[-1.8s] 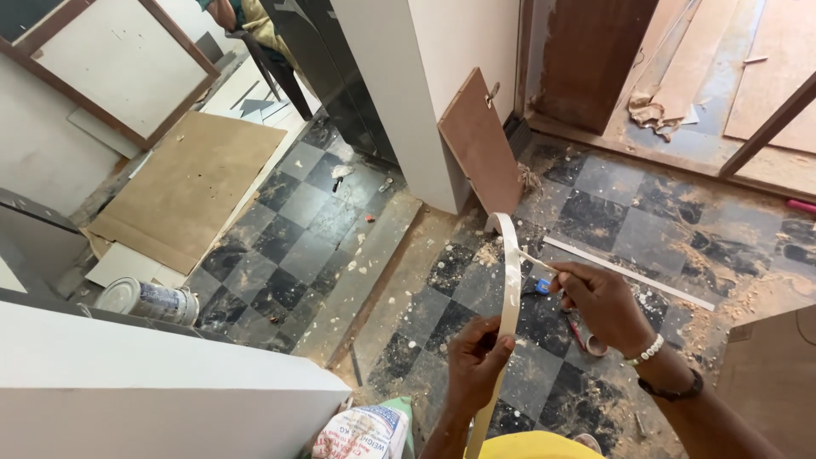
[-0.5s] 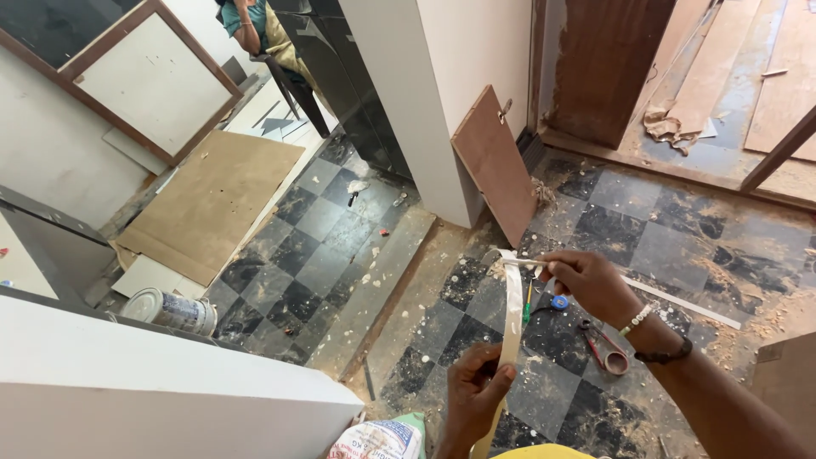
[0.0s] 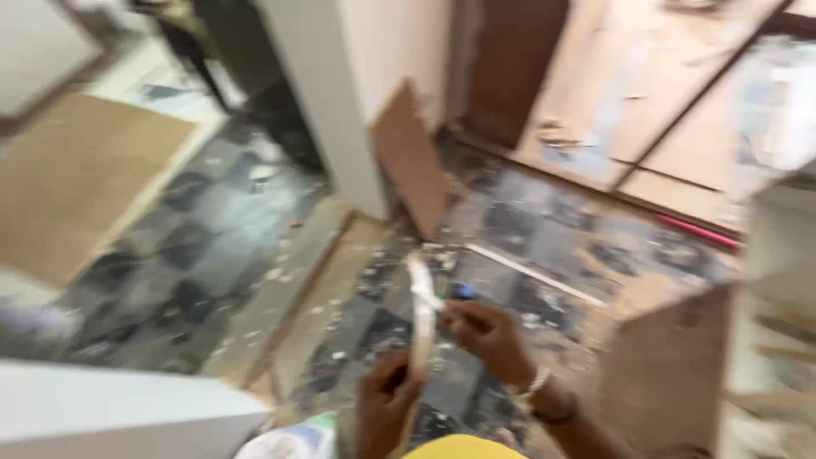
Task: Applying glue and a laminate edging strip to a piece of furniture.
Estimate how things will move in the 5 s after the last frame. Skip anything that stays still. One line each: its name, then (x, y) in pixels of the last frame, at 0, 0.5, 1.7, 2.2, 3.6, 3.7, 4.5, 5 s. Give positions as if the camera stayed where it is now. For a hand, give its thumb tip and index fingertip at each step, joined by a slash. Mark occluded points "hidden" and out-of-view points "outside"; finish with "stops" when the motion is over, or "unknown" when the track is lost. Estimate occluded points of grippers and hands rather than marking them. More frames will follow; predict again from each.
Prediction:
long cream laminate edging strip: (422, 334) (438, 310) (439, 329) (435, 320) (428, 332) (429, 326) (420, 325) (432, 336)
small flat glue spreader stick: (435, 303) (452, 269) (458, 287) (458, 313) (455, 276) (451, 276) (447, 321) (440, 297)
left hand: (425, 365)/(424, 362) (436, 353)/(437, 340) (441, 355)/(438, 330) (434, 344)/(434, 312) (427, 355)/(427, 330) (428, 355)/(428, 331) (421, 359)/(418, 326) (433, 356)/(431, 327)
right hand: (463, 317)/(454, 305) (481, 280)/(471, 269) (481, 291)/(472, 284) (477, 333)/(474, 317) (476, 293)/(472, 287) (471, 287)/(467, 279) (470, 329)/(469, 324) (463, 305)/(456, 299)

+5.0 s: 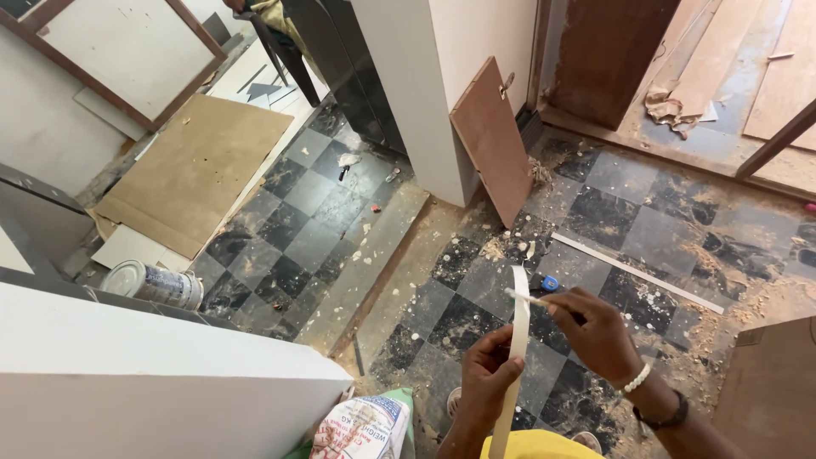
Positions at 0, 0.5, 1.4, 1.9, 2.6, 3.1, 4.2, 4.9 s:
small flat glue spreader stick: (528, 298) (533, 339) (526, 325) (531, 296) (530, 335) (525, 301) (514, 319) (532, 298)
left hand: (521, 359)/(518, 329) (509, 360)/(503, 323) (521, 376)/(514, 328) (524, 377)/(522, 346) (514, 364)/(510, 324) (522, 360)/(522, 338) (522, 363)/(519, 329) (525, 375)/(523, 341)
right hand: (554, 309)/(546, 302) (559, 352)/(555, 340) (542, 347)/(537, 329) (559, 305)/(552, 298) (557, 355)/(553, 336) (559, 312)/(548, 303) (546, 334)/(538, 323) (562, 311)/(556, 304)

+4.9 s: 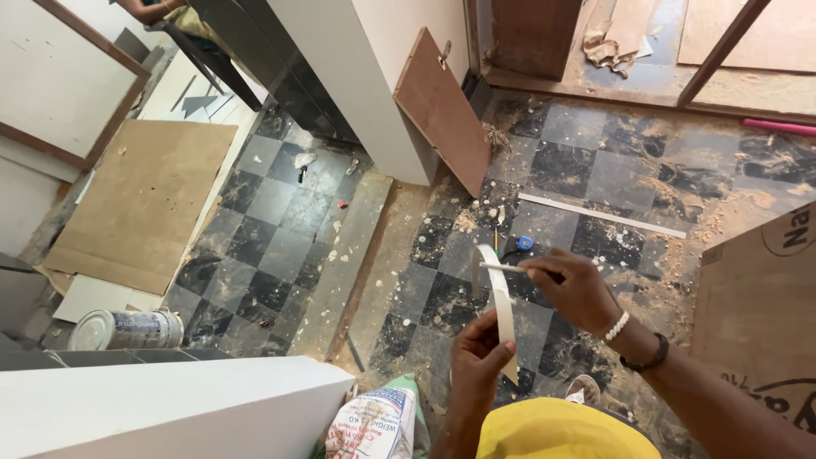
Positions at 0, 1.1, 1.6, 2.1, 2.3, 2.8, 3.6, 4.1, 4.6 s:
long cream laminate edging strip: (501, 296) (508, 294) (502, 284) (493, 284) (499, 271) (495, 269) (495, 281) (492, 275) (493, 272)
small flat glue spreader stick: (504, 268) (513, 272) (498, 289) (527, 295) (511, 256) (497, 272) (502, 271) (505, 287) (516, 288)
left hand: (510, 344)/(503, 311) (518, 334)/(511, 308) (509, 332)/(503, 295) (504, 326)/(493, 293) (510, 323)/(500, 290) (506, 318)/(500, 283) (505, 322)/(496, 288) (502, 314)/(492, 280) (512, 317)/(496, 285)
right hand: (534, 274)/(528, 268) (549, 268)/(541, 266) (523, 310)/(522, 303) (557, 308)/(553, 313) (543, 267)/(538, 261) (524, 296)/(522, 279) (530, 282)/(524, 273) (531, 311)/(528, 294) (544, 303)/(536, 310)

